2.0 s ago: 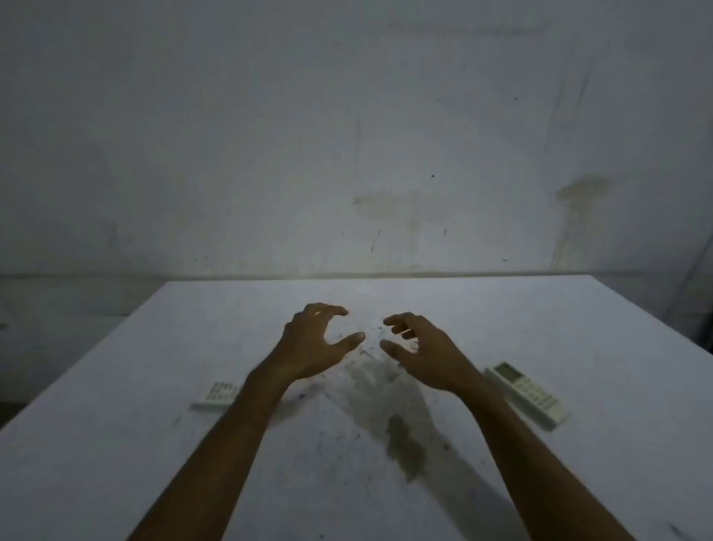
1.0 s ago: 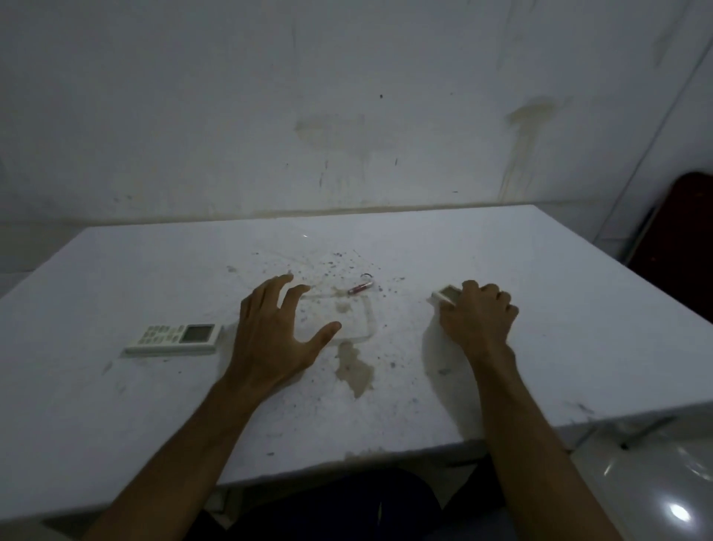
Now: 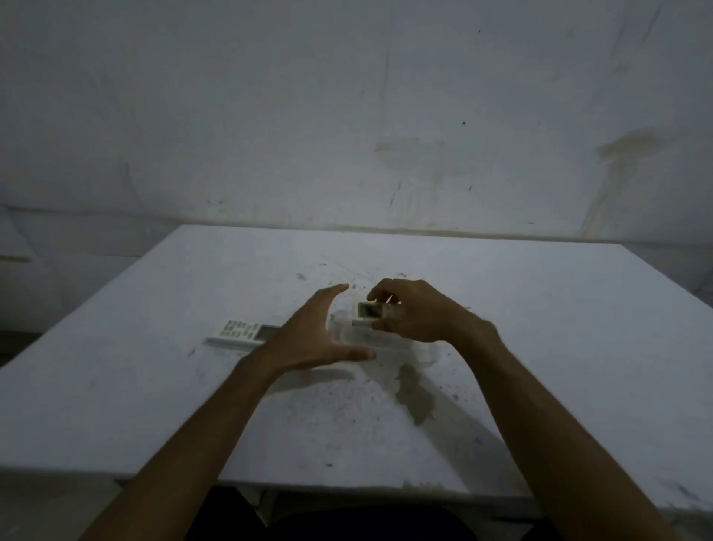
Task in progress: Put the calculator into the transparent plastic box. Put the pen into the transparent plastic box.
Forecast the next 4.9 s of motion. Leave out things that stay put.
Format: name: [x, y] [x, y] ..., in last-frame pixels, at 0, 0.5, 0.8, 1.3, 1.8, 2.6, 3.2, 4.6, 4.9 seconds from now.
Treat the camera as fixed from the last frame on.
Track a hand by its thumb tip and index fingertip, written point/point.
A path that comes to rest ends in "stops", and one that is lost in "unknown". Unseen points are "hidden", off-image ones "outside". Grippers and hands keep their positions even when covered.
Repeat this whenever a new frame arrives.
white remote-like calculator: [245, 334] [245, 334] [245, 334] [256, 340] [273, 308] [384, 307] [393, 344] [402, 340] [402, 340]
small red pen with keyring: [425, 311] [425, 311] [425, 311] [425, 311] [425, 311] hidden hidden [433, 265] [393, 281]
left hand: [375, 353]/[351, 284] [377, 359]/[351, 296] [381, 359]/[349, 294] [286, 355]/[273, 317] [281, 279]/[284, 282] [361, 275]/[348, 289] [389, 363]/[361, 297] [389, 351]/[369, 331] [384, 286]/[385, 281]
right hand: [373, 325]/[370, 301] [389, 332]/[386, 314] [390, 328]/[392, 311] [339, 338]/[346, 323] [342, 328]/[343, 317] [381, 315]/[381, 286] [398, 338]/[386, 320] [444, 265]/[437, 261] [398, 276]/[383, 267]

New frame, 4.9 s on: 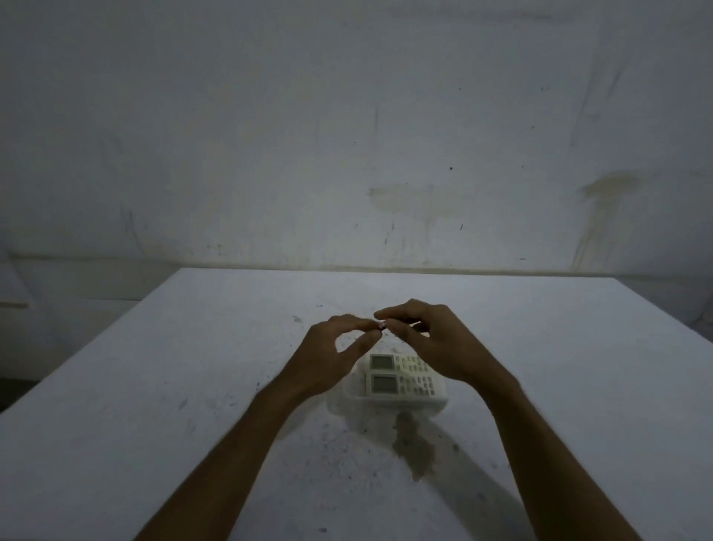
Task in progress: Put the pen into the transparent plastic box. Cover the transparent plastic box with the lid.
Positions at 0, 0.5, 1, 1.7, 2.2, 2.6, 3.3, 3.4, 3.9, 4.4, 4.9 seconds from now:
small red pen with keyring: [387, 326] [356, 321] [350, 329] [351, 359] [352, 379] stops
transparent plastic lid: hidden hidden hidden hidden hidden hidden hidden [382, 309] [383, 308] [392, 277] [379, 295]
left hand: [378, 331]/[379, 325] [357, 327]/[363, 325] [360, 335]/[359, 335] [358, 364]/[342, 351] [365, 371]/[345, 381] [361, 351]/[345, 360] [355, 315]/[353, 317] [367, 314]/[362, 315] [370, 320]/[368, 317] [389, 274]/[390, 275] [339, 275]/[319, 253]
right hand: [392, 320]/[377, 311] [369, 335]/[371, 330] [361, 349]/[360, 337] [402, 352]/[402, 346] [401, 353]/[401, 346] [382, 371]/[390, 355] [432, 318]/[413, 311] [432, 316]/[409, 309] [401, 328]/[405, 308] [407, 275]/[398, 262] [437, 271]/[429, 271]

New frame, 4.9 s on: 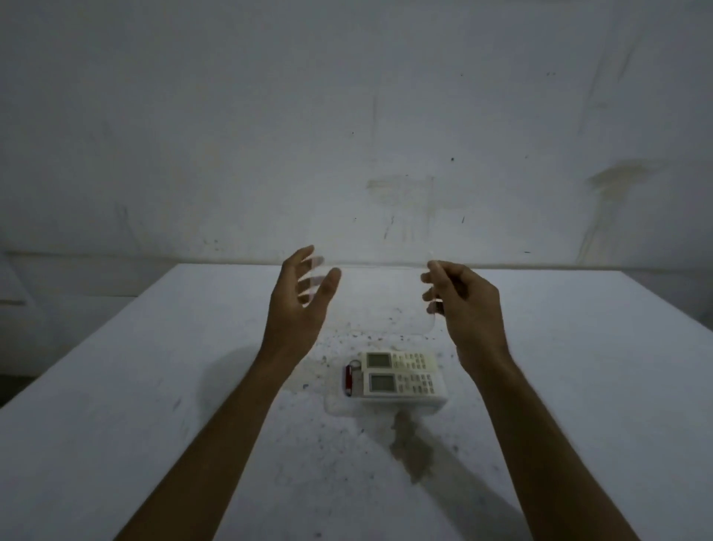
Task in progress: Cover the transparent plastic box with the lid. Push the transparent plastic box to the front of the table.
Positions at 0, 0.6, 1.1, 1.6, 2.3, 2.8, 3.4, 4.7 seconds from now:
transparent plastic lid: [377, 292] [393, 364] [409, 365] [411, 362] [411, 364] [411, 363] [410, 365] [380, 371]
left hand: [334, 272]/[314, 249] [360, 343]/[332, 321] [452, 401]/[433, 327] [442, 403]/[427, 339] [442, 407]/[424, 338] [443, 404]/[424, 335] [443, 396]/[421, 334] [366, 391]/[348, 337]
right hand: [436, 267]/[428, 267] [441, 348]/[444, 331] [448, 352]/[447, 343] [440, 341]/[440, 354] [448, 365]/[444, 365] [444, 345]/[441, 344] [440, 337]/[437, 339] [372, 385]/[379, 342]

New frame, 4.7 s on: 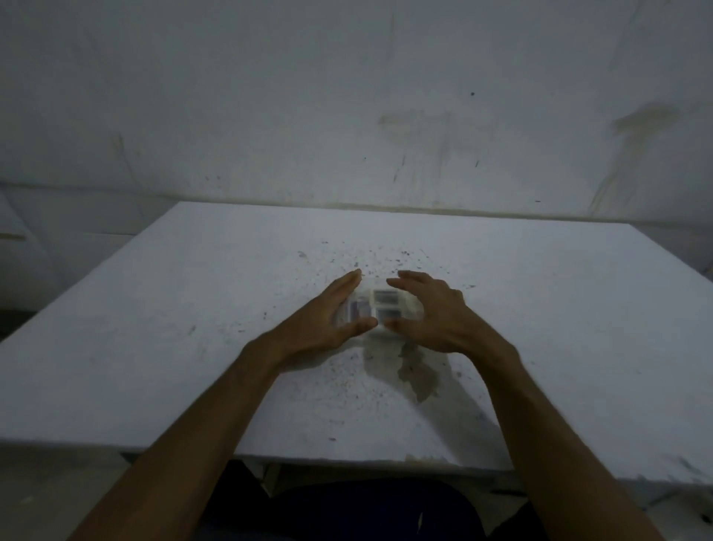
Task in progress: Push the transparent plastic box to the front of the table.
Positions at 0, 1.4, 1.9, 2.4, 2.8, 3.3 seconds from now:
cream remote-like calculator: [396, 299] [396, 299] [396, 299] [396, 299] [396, 278] [435, 206]
white remote-like calculator: [393, 316] [393, 316] [393, 316] [393, 316] [400, 298] [440, 217]
small red pen with keyring: [356, 311] hidden hidden hidden [345, 300] [391, 223]
transparent plastic box: [392, 317] [403, 317] [404, 317] [406, 314] [394, 299] [429, 221]
transparent plastic lid: [390, 305] [402, 304] [404, 304] [406, 304] [394, 289] [428, 213]
left hand: [377, 321]/[359, 273] [405, 326]/[387, 277] [405, 312]/[374, 276] [404, 327]/[376, 273] [377, 329]/[352, 261] [417, 240]/[383, 199]
right hand: [383, 316]/[390, 278] [415, 291]/[410, 280] [434, 283]/[442, 272] [438, 275]/[437, 289] [437, 269]/[426, 275] [478, 212]/[470, 214]

